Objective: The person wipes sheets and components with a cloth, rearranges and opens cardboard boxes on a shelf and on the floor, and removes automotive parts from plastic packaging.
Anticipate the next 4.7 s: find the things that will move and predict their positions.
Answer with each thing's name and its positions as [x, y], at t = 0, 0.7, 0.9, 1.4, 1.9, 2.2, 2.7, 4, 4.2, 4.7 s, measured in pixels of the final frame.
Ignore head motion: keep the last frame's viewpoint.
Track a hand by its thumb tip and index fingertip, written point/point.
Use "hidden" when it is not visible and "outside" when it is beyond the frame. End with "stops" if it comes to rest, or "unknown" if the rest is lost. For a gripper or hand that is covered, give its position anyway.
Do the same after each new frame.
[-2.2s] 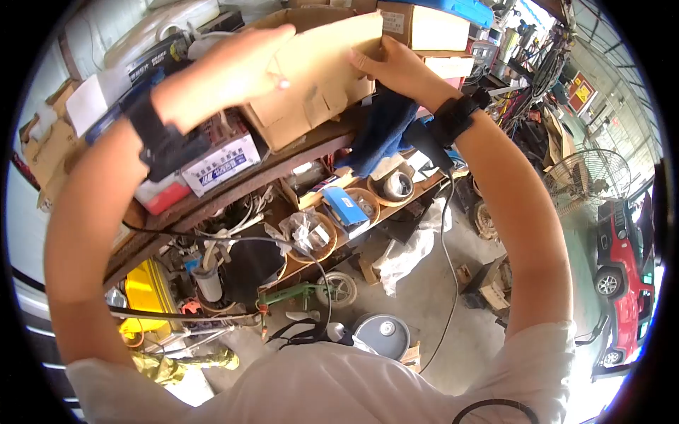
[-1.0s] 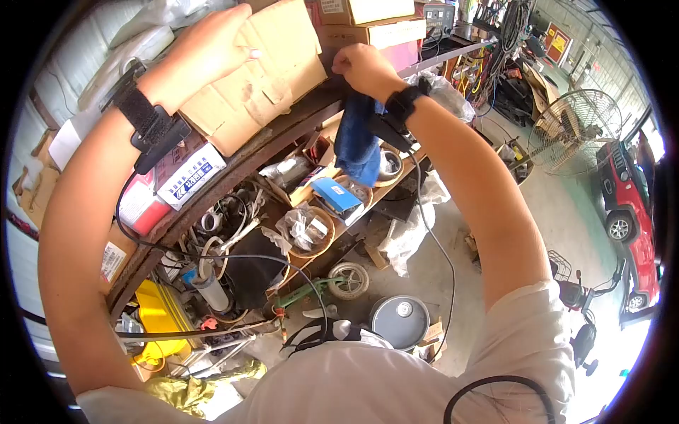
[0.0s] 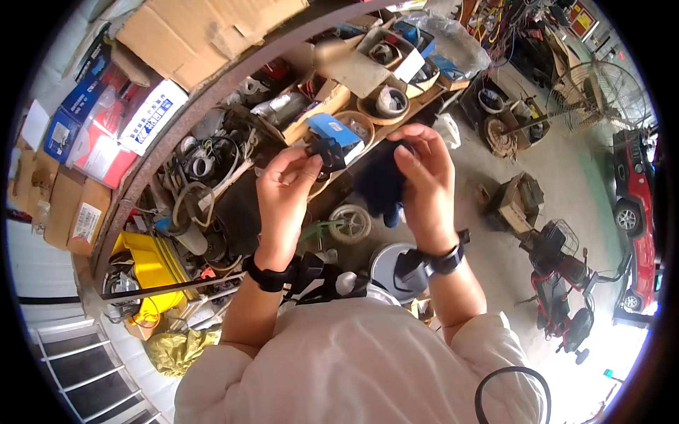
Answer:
dark blue cloth: [382, 182] [385, 219] [346, 236] [347, 233] [314, 219] [306, 235] [302, 211] [375, 245] [382, 246] [410, 175]
small black metal plate: [328, 156] [349, 233] [339, 226] [303, 249] [299, 231] [287, 236] [287, 207] hidden hidden hidden
left hand: [318, 160]/[313, 152] [341, 227]/[338, 212] [333, 227]/[328, 213] [286, 255]/[288, 255] [316, 266]/[287, 214] [273, 228]/[283, 225] [284, 219]/[282, 213] [301, 192]/[302, 195] [307, 198]/[305, 196] [385, 199]/[384, 181]
right hand: [399, 149]/[403, 130] [414, 185]/[391, 181] [360, 205]/[349, 200] [357, 185]/[331, 197] [310, 212]/[311, 190] [299, 217]/[294, 197] [300, 223]/[311, 185] [390, 244]/[395, 231] [397, 238]/[402, 231] [440, 196]/[453, 185]

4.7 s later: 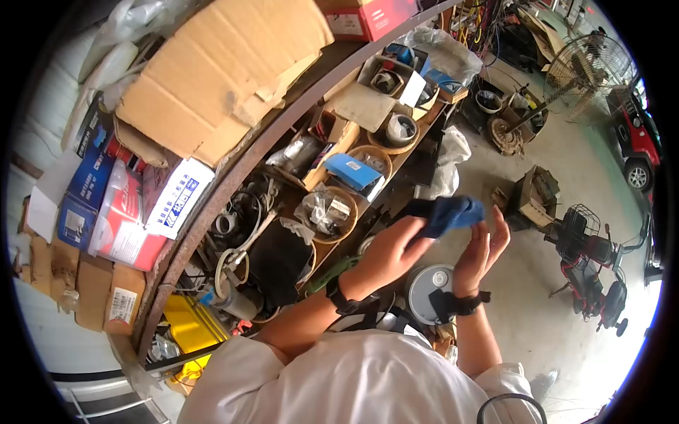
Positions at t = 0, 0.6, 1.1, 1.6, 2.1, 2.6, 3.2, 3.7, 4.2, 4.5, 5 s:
dark blue cloth: [448, 214] [472, 224] [489, 235] [450, 261] [406, 272] [366, 300] [375, 304] [375, 317] [323, 297] [331, 308] [341, 313]
black flexible sheets: [279, 260] [279, 260] [279, 260] [279, 260] [279, 260] [279, 260] [279, 260] [275, 263] [284, 261] [281, 259] [310, 282]
left hand: [430, 243]/[426, 226] [378, 44]/[379, 36] [411, 54]/[413, 48] [442, 271]/[444, 244] [387, 278]/[383, 264] [334, 312]/[321, 292] [300, 295]/[286, 271] [267, 293]/[260, 280] [292, 300]/[288, 281] [284, 292]/[284, 279] [313, 307]/[311, 290]
right hand: [477, 228]/[487, 214] [441, 231]/[444, 199] [468, 236]/[471, 209] [435, 276]/[430, 266] [424, 270]/[424, 268] [398, 274]/[398, 270] [377, 312]/[381, 308] [379, 316]/[391, 319] [327, 304]/[333, 303] [324, 296]/[330, 297] [314, 282]/[317, 281]

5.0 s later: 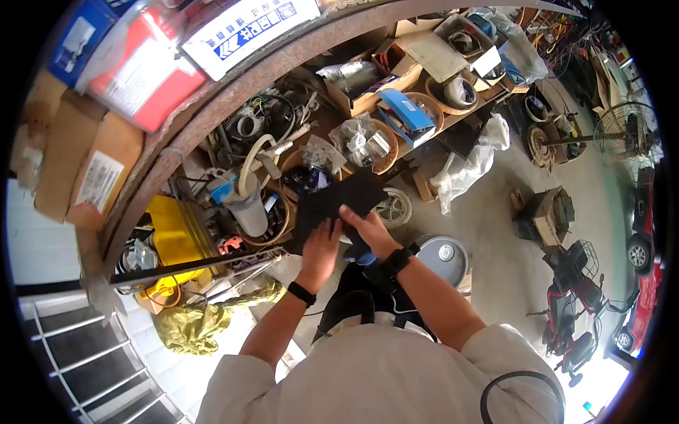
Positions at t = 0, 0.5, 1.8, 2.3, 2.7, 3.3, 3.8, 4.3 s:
dark blue cloth: [364, 254] [440, 246] [476, 359] [507, 346] [485, 304] [412, 279] [447, 305] [435, 341]
black flexible sheets: [337, 210] [412, 170] hidden hidden hidden hidden hidden hidden
left hand: [331, 240]/[335, 219] [363, 273]/[314, 238] unknown
right hand: [345, 210]/[346, 211] [457, 204]/[452, 192] [504, 360]/[512, 262] [533, 332]/[531, 269] [486, 262]/[490, 240] [436, 287]/[437, 269] [452, 310]/[445, 303] [439, 346]/[440, 339]

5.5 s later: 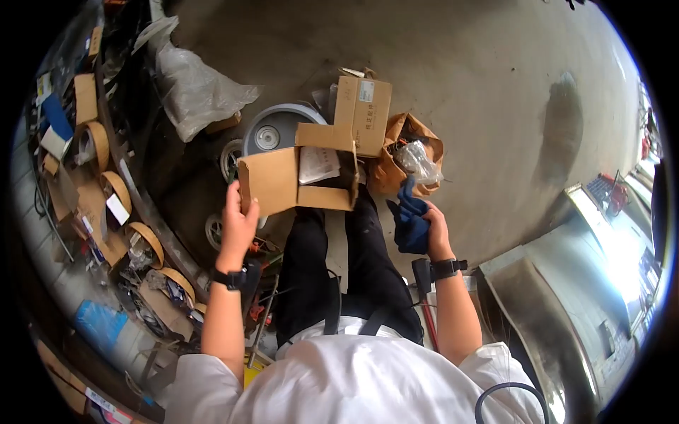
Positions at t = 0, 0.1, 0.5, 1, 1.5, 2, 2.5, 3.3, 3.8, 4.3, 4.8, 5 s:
dark blue cloth: [411, 219] [391, 216] [319, 175] [307, 168] [286, 174] [295, 171] [287, 177] [87, 405] hidden hidden hidden hidden
small cardboard box with white labels: [318, 170] [299, 171] [252, 154] [247, 162] [253, 160] [262, 158] [256, 163] hidden hidden hidden hidden hidden
left hand: [256, 198]/[248, 179] [244, 191]/[236, 172] [226, 162]/[217, 144] [237, 181]/[231, 172] [239, 180]/[236, 172] [268, 187]/[264, 180] [253, 180]/[253, 176] unknown
right hand: [423, 212]/[411, 201] [405, 204]/[392, 204] [311, 175]/[315, 142] [285, 174]/[272, 150] [286, 173]/[280, 162] [285, 161]/[293, 149] [272, 170]/[277, 149] unknown

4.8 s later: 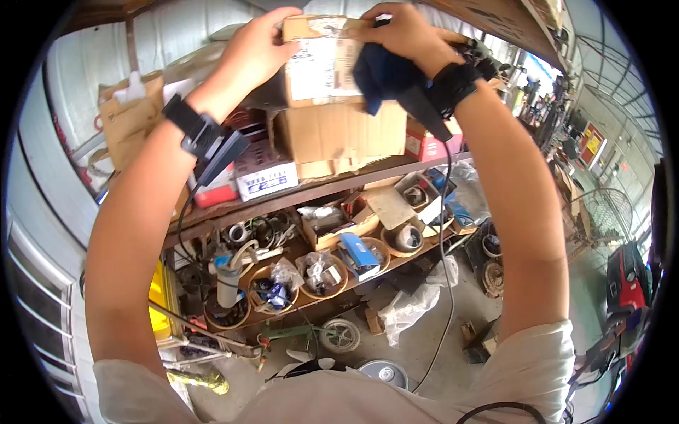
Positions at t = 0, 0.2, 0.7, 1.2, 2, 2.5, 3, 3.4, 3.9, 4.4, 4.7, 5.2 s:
dark blue cloth: [384, 74] [387, 99] [374, 62] [304, 114] [300, 125] [302, 208] [316, 139] [345, 82] [330, 107] [387, 167] [394, 157] [405, 191]
black flexible sheets: [265, 95] [265, 95] [265, 95] [265, 95] [265, 95] [265, 95] [249, 93] [297, 69] [270, 88] [303, 86] stops
small cardboard box with white labels: [324, 60] [331, 61] [291, 43] [211, 87] [223, 106] [239, 174] [253, 186] [251, 185] [251, 186] [264, 184] [257, 186] [263, 186]
left hand: [296, 46]/[299, 17] [316, 59]/[305, 14] [277, 16]/outside [186, 84]/outside [209, 78]/[218, 21] [243, 206]/[234, 172] [261, 223]/[250, 193] [262, 220]/[249, 191] [259, 221]/[248, 192] [263, 216]/[253, 189] [261, 222]/[252, 194] [264, 224]/[250, 188]
right hand: [351, 34]/[366, 25] [348, 58]/[362, 22] outside [258, 48]/[288, 5] [257, 83]/[274, 23] [278, 198]/[284, 154] [266, 121]/[279, 98] [304, 34]/[311, 32] [288, 88]/[296, 63] [359, 135]/[388, 100] [366, 128]/[386, 81] [368, 136]/[401, 121]

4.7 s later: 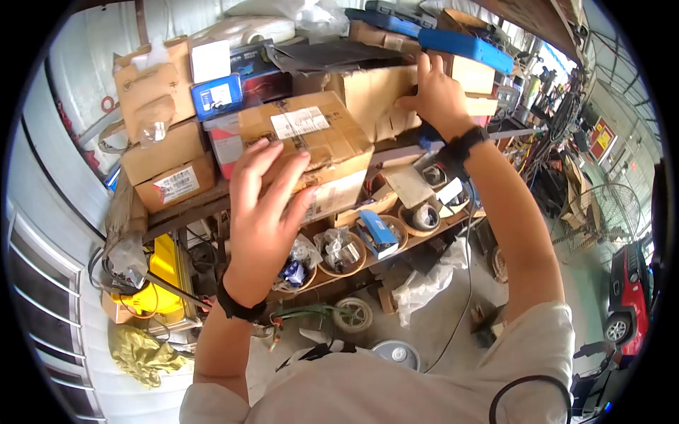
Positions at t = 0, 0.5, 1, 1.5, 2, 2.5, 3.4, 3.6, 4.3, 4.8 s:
large open cardboard box: [377, 103] [399, 108] [392, 97] [392, 95] [404, 94] stops
dark blue cloth: [430, 132] [441, 167] [433, 120] [434, 112] [445, 113] [428, 101] [424, 238] [377, 205] [366, 162] [381, 155]
small cardboard box with white labels: [308, 151] [313, 151] [311, 153] [312, 151] [313, 153] [311, 150] [329, 148] [315, 128] [293, 124] [324, 109]
left hand: [308, 190]/[304, 158] [311, 193]/[301, 152] [313, 197]/[304, 159] [314, 197]/[305, 161] [315, 195]/[304, 159] [314, 198]/[304, 161] [326, 200]/[331, 175] [317, 163]/[299, 128] [289, 157]/[275, 122] [323, 112]/[312, 76]
right hand: [402, 102]/[423, 57] [407, 110]/[438, 98] [399, 86]/[417, 65] [395, 66]/[411, 67] [414, 59]/[424, 57] [413, 57]/[415, 54] [384, 200]/[389, 126] [350, 170]/[361, 100] [346, 105]/[338, 101] [344, 88]/[338, 74]

